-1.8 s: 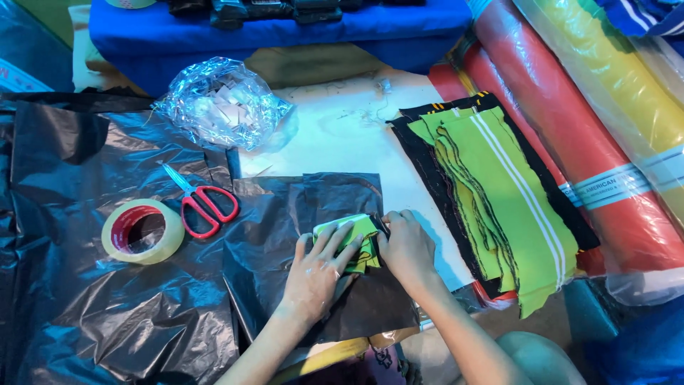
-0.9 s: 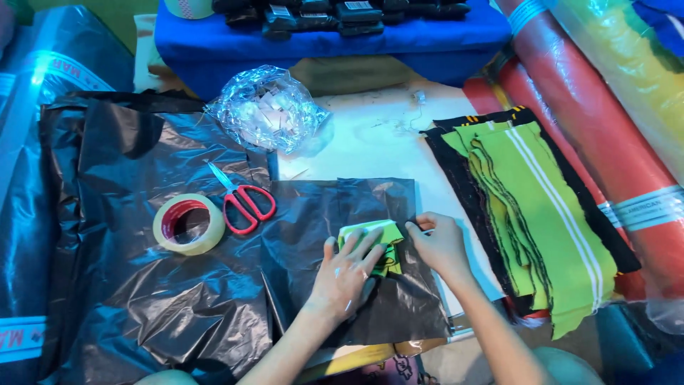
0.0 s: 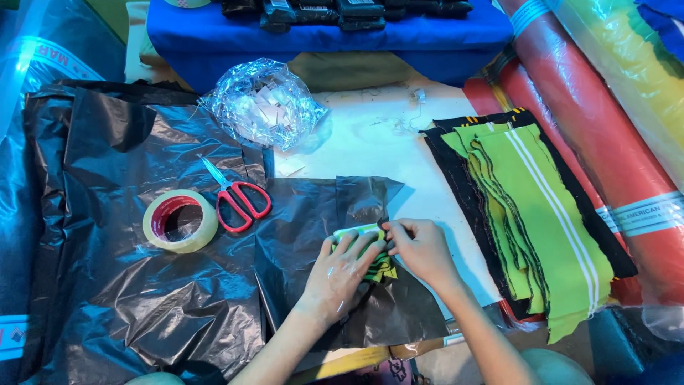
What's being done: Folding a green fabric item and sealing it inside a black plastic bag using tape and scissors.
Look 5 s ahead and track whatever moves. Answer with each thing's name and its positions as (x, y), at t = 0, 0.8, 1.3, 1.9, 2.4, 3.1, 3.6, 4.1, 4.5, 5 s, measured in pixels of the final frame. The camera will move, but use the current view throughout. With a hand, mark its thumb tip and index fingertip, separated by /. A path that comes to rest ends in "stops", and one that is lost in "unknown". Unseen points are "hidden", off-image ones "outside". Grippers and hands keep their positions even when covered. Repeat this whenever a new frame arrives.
small black plastic bag: (340, 262) (338, 262) (338, 259) (335, 259) (334, 262) (330, 261) (328, 260) (328, 260) (326, 259) (331, 262)
left hand: (359, 279)/(379, 241) (362, 270)/(380, 243) (362, 275)/(377, 253) (362, 274)/(374, 251) (364, 283)/(373, 254) (361, 265)/(370, 240) (365, 265)/(357, 259) (358, 269)/(355, 258) (354, 266)/(355, 243) (327, 242)/(310, 223)
right hand: (394, 228)/(385, 233) (390, 234)/(372, 218) (375, 206)/(370, 175) (393, 196)/(387, 184) (377, 279)/(373, 228) (373, 259)/(367, 224) (365, 260)/(370, 210) (386, 235)/(375, 233) (374, 245)/(369, 230) (376, 237)/(373, 231)

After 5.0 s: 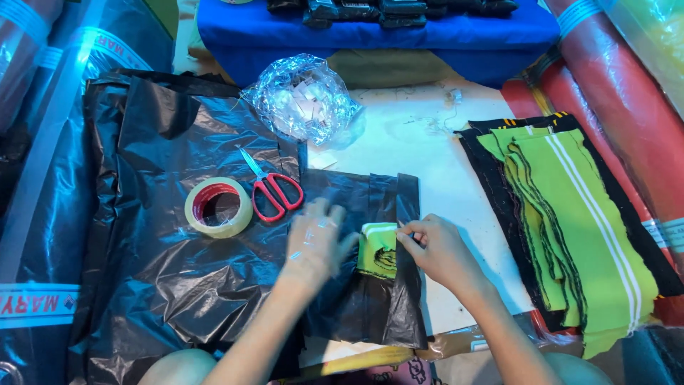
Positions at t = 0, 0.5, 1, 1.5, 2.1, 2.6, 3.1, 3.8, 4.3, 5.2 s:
folded green striped fabric: (377, 250) (376, 251) (399, 242) (413, 235) (386, 244) hidden hidden (376, 242) (373, 243) (369, 243)
small black plastic bag: (358, 259) (356, 257) (384, 246) (399, 247) (386, 257) (380, 256) stops
left hand: (354, 239)/(339, 219) (369, 247)/(362, 229) (373, 260)/(364, 228) (350, 249)/(328, 230) (375, 227)/(369, 234) (368, 238)/(382, 212) (405, 267)/(377, 214) (366, 232)/(373, 231) (383, 270)/(384, 222) (337, 245)/(334, 178)
right hand: (405, 237)/(401, 231) (398, 237)/(424, 229) (414, 226)/(428, 219) (427, 216)/(435, 207) (394, 230)/(404, 221) (389, 236)/(402, 224) (385, 236)/(400, 223) (385, 230)/(405, 220) (390, 232)/(409, 223) (393, 226)/(405, 222)

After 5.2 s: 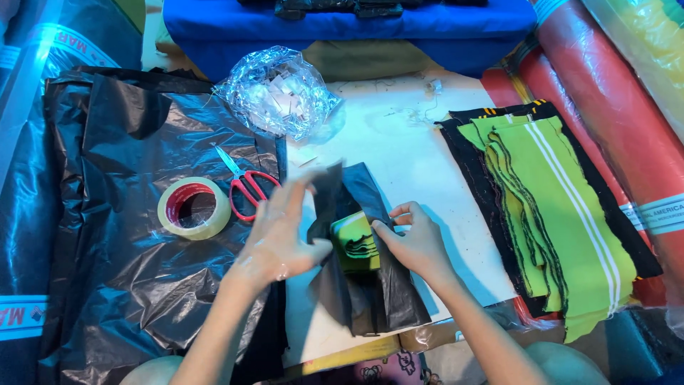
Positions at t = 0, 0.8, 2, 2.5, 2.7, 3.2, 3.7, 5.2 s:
folded green striped fabric: (356, 242) (356, 250) (355, 243) (353, 242) (362, 256) (368, 258) (357, 245) (357, 243)
small black plastic bag: (366, 255) (342, 265) (341, 258) (337, 257) (343, 258) (348, 258) (342, 257) (343, 256)
left hand: (322, 246)/(317, 177) (358, 264)/(360, 230) (351, 265)/(354, 236) (370, 272)/(358, 236) (362, 244)/(347, 239) (365, 251)/(357, 233) (367, 251)/(361, 232) (367, 253)/(364, 221)
right hand: (379, 223)/(392, 218) (380, 232)/(374, 226) (373, 241)/(366, 220) (376, 221)/(370, 205) (340, 218)/(333, 205) (338, 222)/(337, 224) (375, 217)/(371, 210) (369, 228)/(363, 221)

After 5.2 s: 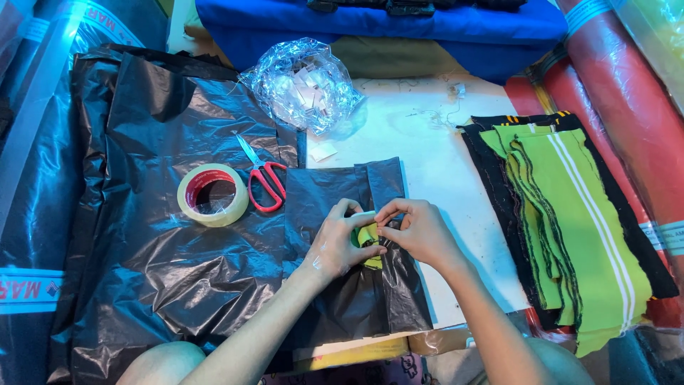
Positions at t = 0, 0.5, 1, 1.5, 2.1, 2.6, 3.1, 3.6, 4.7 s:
folded green striped fabric: (370, 242) (369, 241) (370, 241) (369, 242) (371, 240) (370, 241) (390, 231) (380, 228) (394, 213)
small black plastic bag: (355, 253) (355, 253) (356, 254) (355, 255) (357, 255) (359, 256) (378, 250) (384, 254) (393, 242)
left hand: (380, 252)/(378, 220) (380, 252)/(377, 216) (381, 252)/(376, 213) (382, 251)/(376, 213) (383, 253)/(372, 204) (365, 252)/(369, 233) (365, 260)/(363, 215) (366, 285)/(351, 227) (393, 295)/(389, 276)
right hand: (384, 228)/(378, 220) (384, 227)/(382, 213) (380, 229)/(383, 190) (383, 229)/(380, 221) (378, 228)/(375, 206) (383, 229)/(411, 226) (400, 216)/(423, 201) (386, 249)/(375, 206) (402, 232)/(396, 213)

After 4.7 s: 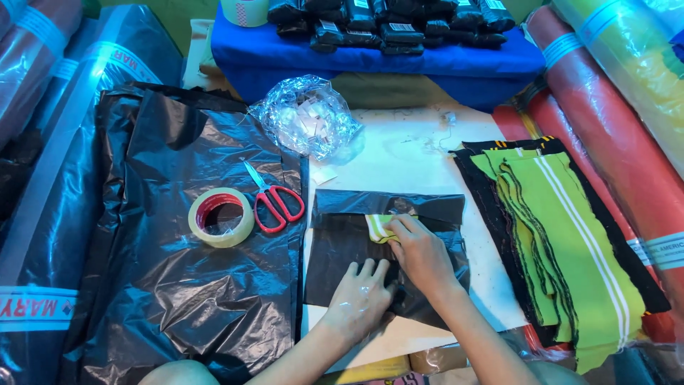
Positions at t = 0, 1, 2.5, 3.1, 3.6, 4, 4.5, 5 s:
small black plastic bag: (387, 255) (380, 241) (370, 226) (371, 241) (369, 244) (364, 254) (349, 260) (352, 255)
left hand: (388, 307)/(385, 288) (363, 279)/(368, 233) (353, 229)/(359, 209) (355, 236)/(356, 221) (338, 238)/(342, 226) (347, 242)/(351, 227) (337, 243)/(341, 231) (341, 236)/(342, 223)
right hand: (395, 244)/(389, 227) (390, 249)/(392, 270) (390, 226)/(392, 224) (394, 219)/(392, 219) (413, 219)/(410, 206) (371, 224)/(374, 205) (360, 228)/(365, 234) (361, 221)/(367, 230)

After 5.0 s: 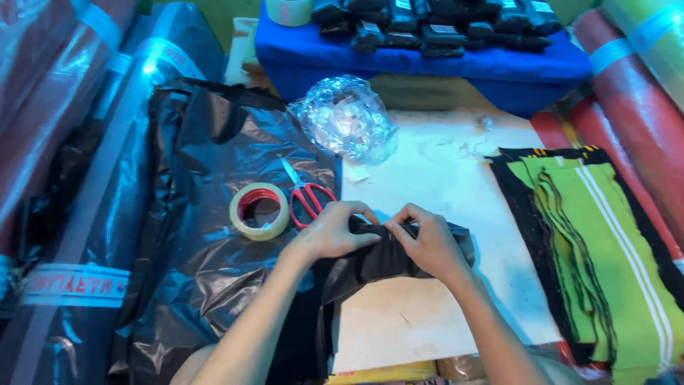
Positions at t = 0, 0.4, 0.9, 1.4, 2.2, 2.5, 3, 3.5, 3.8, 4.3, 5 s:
small black plastic bag: (383, 257) (388, 238) (392, 257) (393, 255) (397, 258) (404, 253) (403, 254) (403, 252) (402, 252) (395, 262) (391, 235)
left hand: (373, 237)/(374, 224) (375, 235)/(374, 228) (376, 234)/(381, 229) (383, 238)/(388, 234) (376, 243)/(386, 235) (378, 242)/(386, 234) (343, 239)/(348, 235) (335, 245)/(339, 242) (376, 239)/(379, 235) (379, 243)/(381, 240) (374, 224)/(378, 208)
right hand: (392, 223)/(398, 233) (394, 219)/(402, 229) (401, 227)/(398, 231) (403, 226)/(398, 220) (371, 268)/(363, 247) (366, 245)/(351, 231) (372, 249)/(356, 243) (366, 257)/(363, 253) (351, 265)/(347, 263) (394, 221)/(394, 218) (397, 225)/(402, 187)

